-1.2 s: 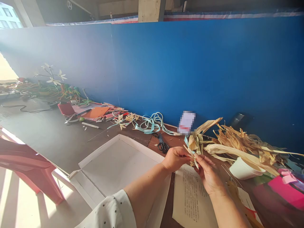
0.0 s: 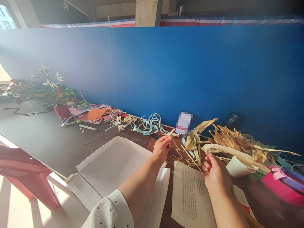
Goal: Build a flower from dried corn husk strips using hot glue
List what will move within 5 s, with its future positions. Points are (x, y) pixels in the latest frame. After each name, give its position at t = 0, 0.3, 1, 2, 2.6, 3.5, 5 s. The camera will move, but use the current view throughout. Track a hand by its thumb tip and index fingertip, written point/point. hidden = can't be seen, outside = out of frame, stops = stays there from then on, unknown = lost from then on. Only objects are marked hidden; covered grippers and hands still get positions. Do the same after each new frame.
thin dried corn husk strip: (191, 158) (191, 158) (190, 157) (188, 153) (187, 153) (184, 151) (183, 148)
small corn husk piece: (171, 133) (172, 133) (171, 133) (178, 141) (180, 143) (182, 146) hidden
left hand: (171, 137)/(170, 137) (172, 138)/(171, 138) (171, 137)/(170, 138) (181, 144)/(180, 145) (183, 147)/(182, 146) (184, 147)/(183, 149) (185, 147)/(182, 149)
right hand: (208, 152)/(206, 153) (209, 152)/(208, 154) (206, 152)/(205, 153) (200, 152)/(198, 154) (194, 154)/(194, 154) (188, 155)/(186, 153) (183, 158)/(184, 156)

